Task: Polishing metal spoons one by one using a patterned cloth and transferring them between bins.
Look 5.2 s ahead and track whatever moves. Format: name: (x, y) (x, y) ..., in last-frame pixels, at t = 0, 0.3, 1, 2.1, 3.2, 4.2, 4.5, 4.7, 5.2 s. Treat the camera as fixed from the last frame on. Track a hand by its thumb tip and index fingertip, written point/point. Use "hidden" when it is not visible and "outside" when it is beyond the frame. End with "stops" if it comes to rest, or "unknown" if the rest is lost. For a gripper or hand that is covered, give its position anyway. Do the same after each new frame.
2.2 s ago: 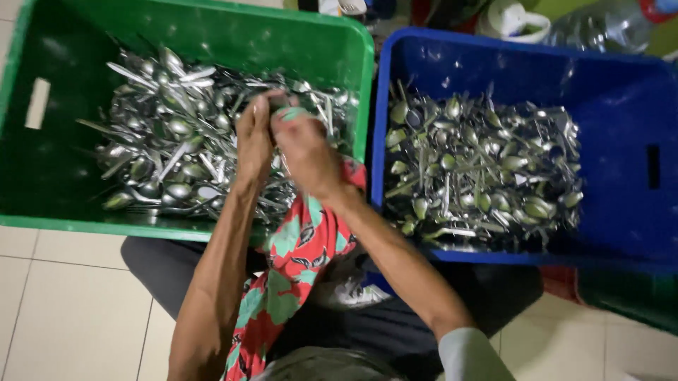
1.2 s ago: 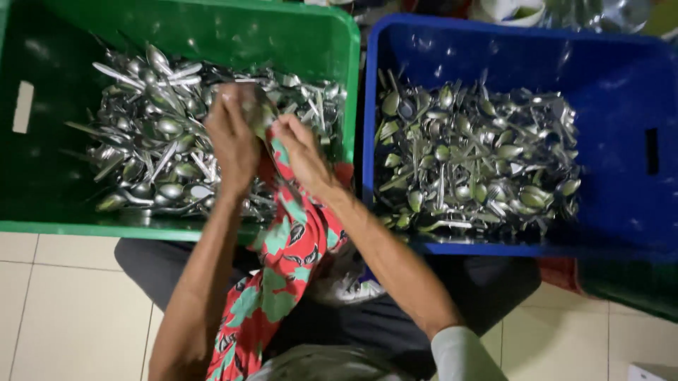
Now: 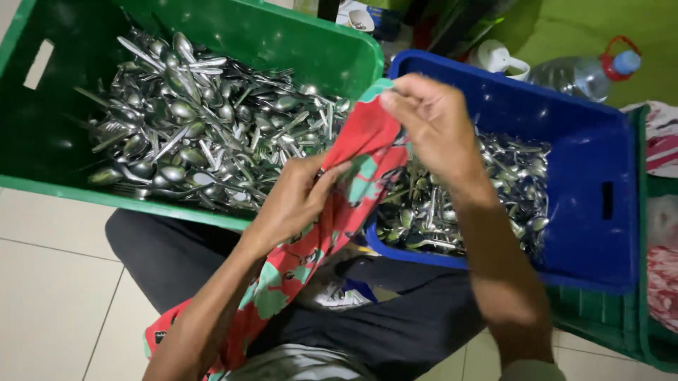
red and mint floral cloth: (312, 233) (311, 246) (340, 276) (353, 238) (344, 244) (335, 273) (330, 270) stops
metal spoon: hidden hidden hidden hidden hidden hidden (284, 128) (287, 137) (293, 140)
left hand: (342, 170)/(355, 155) (359, 177)/(384, 173) (423, 306)/(415, 249) (294, 125)/(294, 119) (292, 146)/(289, 145) (262, 125)/(265, 122) (271, 148)/(279, 161) (281, 149)/(286, 162) (286, 150)/(291, 166)
right hand: (383, 102)/(376, 97) (428, 138)/(383, 109) (562, 213)/(551, 191) (353, 123)/(360, 120) (353, 118)/(367, 117) (352, 123)/(367, 111) (334, 105)/(342, 92) (309, 123)/(305, 111) (319, 108)/(323, 102)

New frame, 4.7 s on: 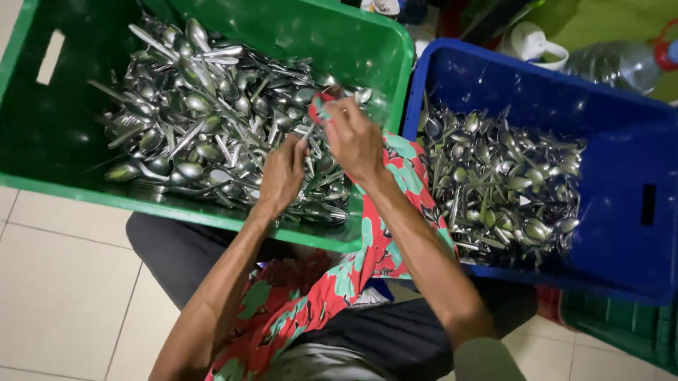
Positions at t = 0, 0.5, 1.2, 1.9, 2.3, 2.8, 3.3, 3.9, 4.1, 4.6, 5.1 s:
red and mint floral cloth: (350, 267) (351, 269) (346, 265) (352, 267) (352, 258) (353, 265) (352, 267) (362, 260) (375, 250) (352, 267) (348, 270)
metal spoon: (309, 131) (315, 135) (310, 127) (307, 121) (314, 120) (308, 115) (324, 119) (368, 81) (359, 80) (312, 114) (266, 148)
left hand: (302, 144)/(307, 157) (308, 146)/(312, 162) (300, 143)/(311, 160) (296, 147)/(303, 158) (309, 142)/(323, 156) (299, 138)/(318, 151) (324, 147)/(327, 171) (352, 187)/(370, 164) (376, 253)/(381, 229) (312, 209)/(309, 174) (260, 183)/(258, 186)
right hand: (331, 118)/(328, 105) (343, 102)/(347, 96) (329, 107)/(316, 91) (356, 95)/(352, 86) (341, 99)/(332, 94) (333, 110)/(345, 107) (312, 114)/(327, 111) (371, 80)/(370, 84) (358, 88)/(348, 88) (314, 210)/(334, 207) (387, 134)/(376, 120)

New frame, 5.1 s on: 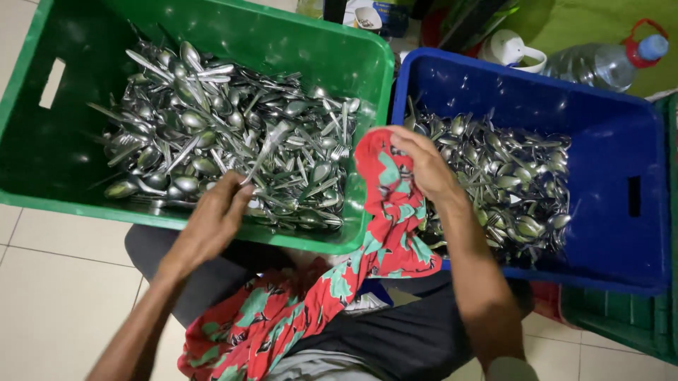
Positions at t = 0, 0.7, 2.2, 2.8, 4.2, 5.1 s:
red and mint floral cloth: (344, 275) (343, 273) (365, 276) (329, 267) (331, 263) (331, 261)
metal spoon: (261, 159) (294, 185) (334, 154) (294, 149) (306, 156) (301, 160)
left hand: (255, 193)/(253, 195) (310, 188)/(306, 183) (353, 218)/(348, 210) (289, 181)/(292, 170) (287, 180)/(295, 188) (272, 175)/(265, 179)
right hand: (377, 140)/(365, 128) (302, 165)/(295, 152) (417, 268)/(400, 241) (311, 154)/(312, 137) (322, 136)/(316, 130) (342, 133)/(336, 125)

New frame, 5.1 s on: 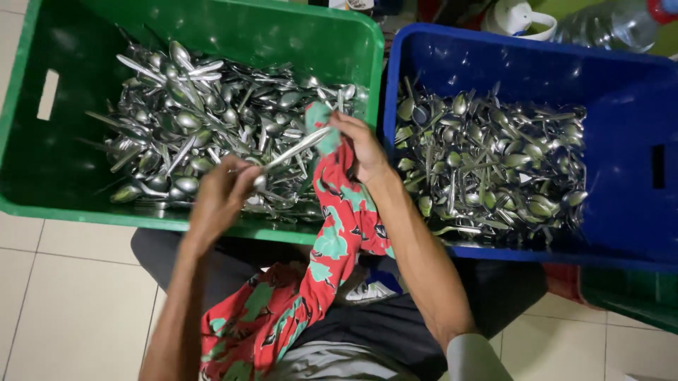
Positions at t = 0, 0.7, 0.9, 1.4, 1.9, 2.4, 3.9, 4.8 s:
red and mint floral cloth: (328, 254) (335, 253) (334, 249) (361, 231) (329, 257) (327, 260) stops
metal spoon: (288, 155) (265, 107) (344, 90) (358, 82) (263, 118) (297, 150) hidden (290, 191)
left hand: (259, 172)/(254, 176) (275, 105)/(281, 118) (310, 135)/(331, 136) (366, 207)/(351, 180) (274, 128)/(295, 126) (295, 156)/(303, 171) (294, 180)/(300, 179) (264, 130)/(286, 117)
right hand: (330, 123)/(324, 115) (302, 158)/(307, 138) (327, 113)/(348, 102) (345, 108)/(358, 104) (299, 151)/(298, 131) (304, 134)/(297, 125) (308, 140)/(312, 133) (283, 148)/(281, 143)

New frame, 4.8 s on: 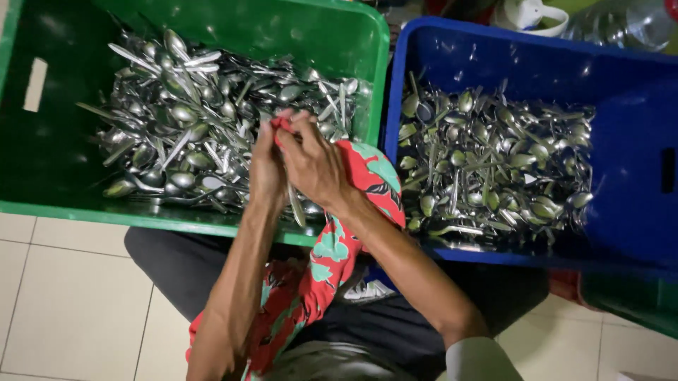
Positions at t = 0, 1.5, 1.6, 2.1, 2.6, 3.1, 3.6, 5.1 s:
red and mint floral cloth: (326, 259) (323, 267) (323, 267) (326, 267) (326, 268) (326, 268) (323, 262) (321, 278)
left hand: (264, 122)/(288, 109) (235, 109)/(239, 114) (239, 122)/(239, 120) (266, 85)/(266, 77) (291, 82)/(288, 86) (274, 120)/(276, 127) (282, 133)/(285, 140) (271, 149)/(280, 164)
right hand: (284, 142)/(282, 136) (302, 197)/(310, 206) (301, 196)/(309, 206) (302, 197)/(310, 203) (299, 196)/(310, 205) (298, 198)/(300, 207) (293, 202)/(299, 211) (307, 124)/(299, 113)

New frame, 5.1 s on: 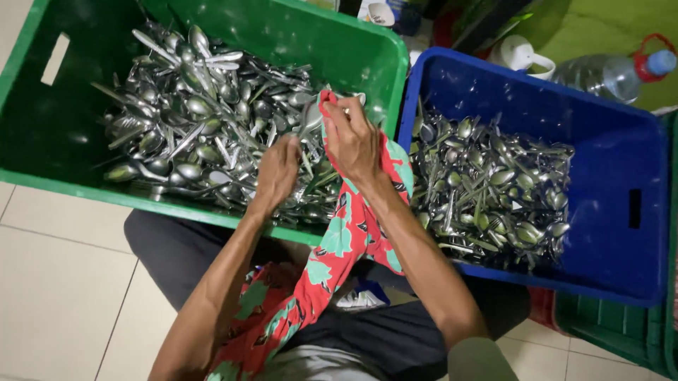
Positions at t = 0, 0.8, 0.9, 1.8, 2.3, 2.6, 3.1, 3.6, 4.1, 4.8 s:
metal spoon: (303, 129) (306, 142) (308, 127) (325, 145) (306, 120) (318, 126) (335, 110) (292, 129) (281, 134) (307, 127)
left hand: (292, 138)/(298, 154) (301, 141)/(302, 160) (301, 142)/(302, 161) (319, 152)/(311, 166) (295, 137)/(303, 156) (319, 146)/(325, 164) (328, 131)/(299, 107) (281, 77)/(312, 80) (259, 91)/(274, 94) (299, 96)/(313, 104)
right hand: (330, 118)/(325, 106) (319, 125)/(322, 120) (326, 118)/(329, 110) (345, 106)/(343, 96) (312, 131)/(304, 127) (318, 126)/(317, 131) (334, 117)/(338, 122) (333, 126)/(328, 120) (299, 167)/(284, 155) (310, 145)/(302, 129)

